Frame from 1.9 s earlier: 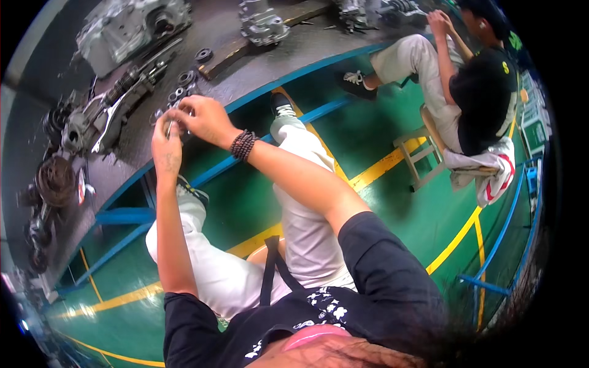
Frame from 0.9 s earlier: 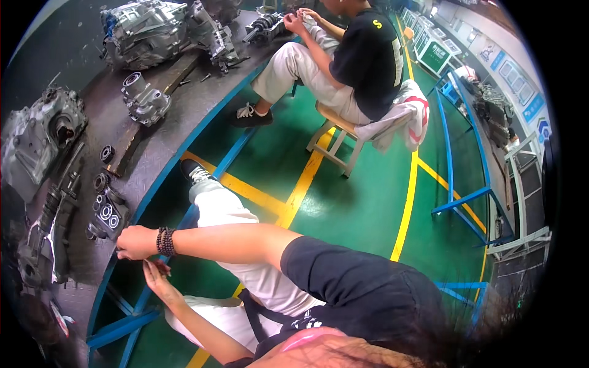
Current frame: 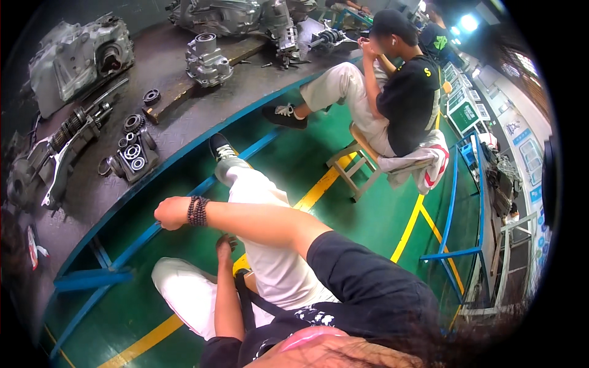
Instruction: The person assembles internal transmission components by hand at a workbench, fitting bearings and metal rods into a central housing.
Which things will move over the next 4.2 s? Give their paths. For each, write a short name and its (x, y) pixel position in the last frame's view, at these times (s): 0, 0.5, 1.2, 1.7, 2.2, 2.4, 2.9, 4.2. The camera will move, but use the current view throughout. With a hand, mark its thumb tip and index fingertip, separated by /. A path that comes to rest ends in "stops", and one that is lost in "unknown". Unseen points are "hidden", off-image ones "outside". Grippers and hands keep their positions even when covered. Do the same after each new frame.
thin metal rod: hidden (172, 228) hidden hidden hidden hidden hidden (171, 198)
thin metal rod: hidden (154, 213) (151, 205) (149, 208) (150, 211) (147, 210) (148, 209) (161, 184)
left hand: (225, 232)/(228, 231) (175, 228)/(181, 224) (162, 254)/(152, 249) (163, 247)/(150, 237) (164, 245)/(153, 225) (167, 242)/(159, 221) (165, 245)/(161, 227) (229, 246)/(226, 243)
right hand: (166, 224)/(169, 219) (160, 225)/(166, 216) (160, 207)/(161, 202) (156, 210)/(158, 203) (158, 213)/(158, 207) (157, 210)/(157, 205) (158, 210)/(157, 205) (158, 191)/(164, 182)

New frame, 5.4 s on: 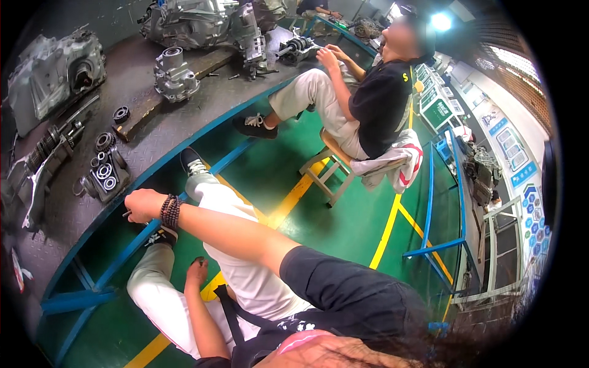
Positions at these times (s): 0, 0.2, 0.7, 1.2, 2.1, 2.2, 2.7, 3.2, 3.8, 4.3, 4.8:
thin metal rod: (127, 213) (129, 211) (131, 216) hidden hidden hidden hidden hidden (115, 153) (127, 141) (111, 166)
left hand: (206, 258)/(203, 256) (205, 258)/(201, 256) (207, 254)/(203, 251) (210, 249)/(203, 246) (150, 244)/(140, 235) (139, 245)/(127, 236) (116, 220)/(102, 201) (111, 185)/(108, 172) (86, 157)/(78, 148) (91, 141)/(88, 136) (103, 174)/(105, 170)
right hand: (134, 218)/(136, 210) (133, 218)/(136, 209) (137, 218)/(141, 209) (151, 221)/(156, 218) (143, 217)/(146, 214) (144, 219)/(144, 218) (131, 213)/(129, 209) (116, 188)/(107, 181) (122, 163)/(120, 145) (131, 153)/(128, 134) (115, 167)/(109, 159)

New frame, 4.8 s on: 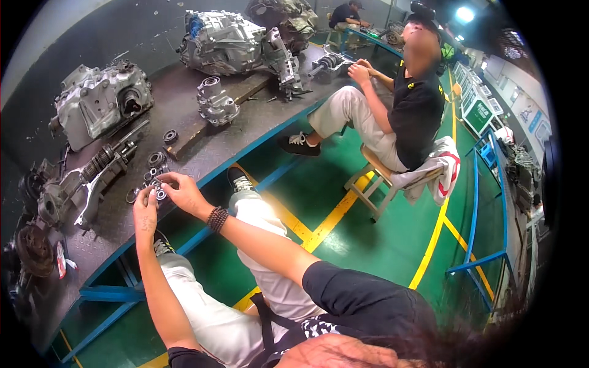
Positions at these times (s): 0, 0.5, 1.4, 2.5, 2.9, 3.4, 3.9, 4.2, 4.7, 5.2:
thin metal rod: hidden (158, 190) hidden hidden hidden hidden hidden hidden (156, 184) (134, 195)
thin metal rod: (161, 181) (169, 190) hidden hidden hidden hidden hidden (183, 182) (173, 178) (186, 186)
left hand: (154, 188)/(156, 185) (161, 188)/(161, 181) (169, 185)/(168, 182) (172, 189)/(171, 185) (168, 189)/(166, 186) (161, 191)/(158, 184) (163, 180)/(164, 179) (165, 179)/(164, 174) (159, 182)/(158, 176) (139, 189)/(134, 187)
right hand: (165, 183)/(160, 176) (172, 193)/(166, 184) (177, 191)/(173, 184) (181, 194)/(178, 186) (180, 193)/(175, 186) (175, 203)/(168, 187) (176, 190)/(169, 182) (188, 182)/(185, 180) (184, 170)/(184, 172) (186, 175)/(189, 177)

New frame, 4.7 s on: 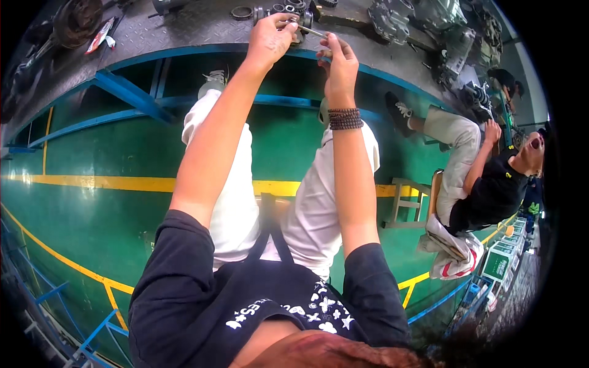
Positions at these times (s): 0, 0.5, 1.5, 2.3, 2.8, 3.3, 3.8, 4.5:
thin metal rod: (287, 21) (257, 11) (269, 36) (264, 38) (269, 39) (272, 45) (272, 26) (274, 45)
thin metal rod: (312, 31) (314, 49) (298, 43) (293, 42) (289, 44) (296, 48) (307, 36) (315, 24)
left hand: (294, 22)/(296, 17) (269, 9)/(263, 5) (268, 29)/(260, 25) (260, 39)/(253, 34) (272, 43)/(262, 41) (268, 50)/(267, 51) (270, 36)/(270, 39) (272, 46)/(273, 50)
right hand: (334, 36)/(328, 37) (326, 40)/(324, 44) (297, 47)/(301, 42) (298, 49)/(300, 46) (293, 53)/(290, 49) (296, 56)/(289, 52) (302, 49)/(296, 44) (311, 42)/(305, 36)

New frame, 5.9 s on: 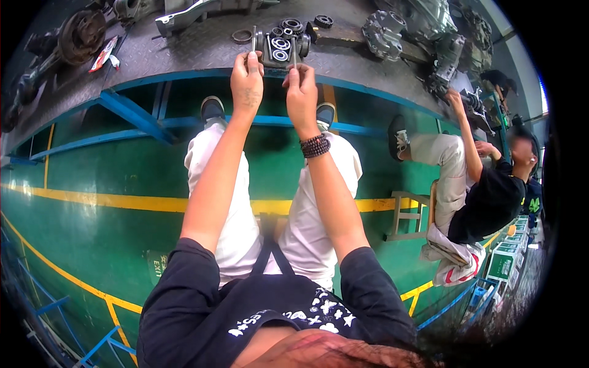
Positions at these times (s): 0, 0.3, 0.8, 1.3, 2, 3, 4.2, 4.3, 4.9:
thin metal rod: (254, 41) (258, 38) (269, 38) (287, 48) (249, 42) (261, 34) (248, 58) (216, 41) (269, 62)
thin metal rod: (294, 53) (290, 60) (304, 60) (306, 57) (284, 67) (322, 54) (300, 57) (312, 52) (295, 66)
left hand: (256, 51)/(263, 53) (257, 50)/(265, 54) (268, 51)/(270, 54) (286, 58)/(281, 58) (261, 55)/(264, 55) (265, 51)/(269, 54) (244, 50)/(252, 56) (232, 51)/(240, 51) (272, 62)/(273, 69)
right hand: (294, 71)/(292, 71) (287, 72)/(284, 73) (300, 69)/(292, 72) (301, 68)/(296, 69) (292, 69)/(287, 74) (312, 66)/(307, 67) (300, 66)/(299, 67) (310, 67)/(303, 67) (302, 69)/(291, 83)

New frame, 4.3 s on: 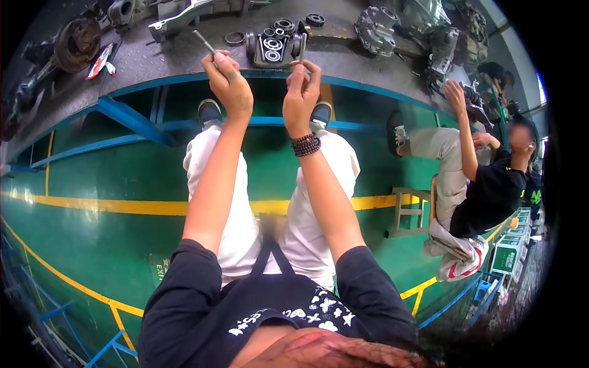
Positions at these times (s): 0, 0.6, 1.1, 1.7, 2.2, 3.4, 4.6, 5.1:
thin metal rod: (205, 43) (261, 61) (250, 32) (248, 33) (267, 66) (243, 36) (281, 54) (229, 40)
thin metal rod: (302, 49) (286, 64) (286, 64) (290, 52) (306, 53) (298, 50) stops
left hand: (221, 52)/(229, 52) (263, 62)/(265, 68) (247, 47)/(246, 37) (254, 50)/(257, 55) (266, 60)/(263, 68) (247, 49)/(255, 57) (272, 58)/(275, 71) (247, 51)/(255, 61)
right hand: (300, 64)/(294, 65) (294, 67)/(283, 82) (290, 66)/(283, 77) (293, 66)/(285, 78) (313, 64)/(301, 73) (297, 64)/(287, 73) (304, 64)/(293, 73) (295, 63)/(285, 73)

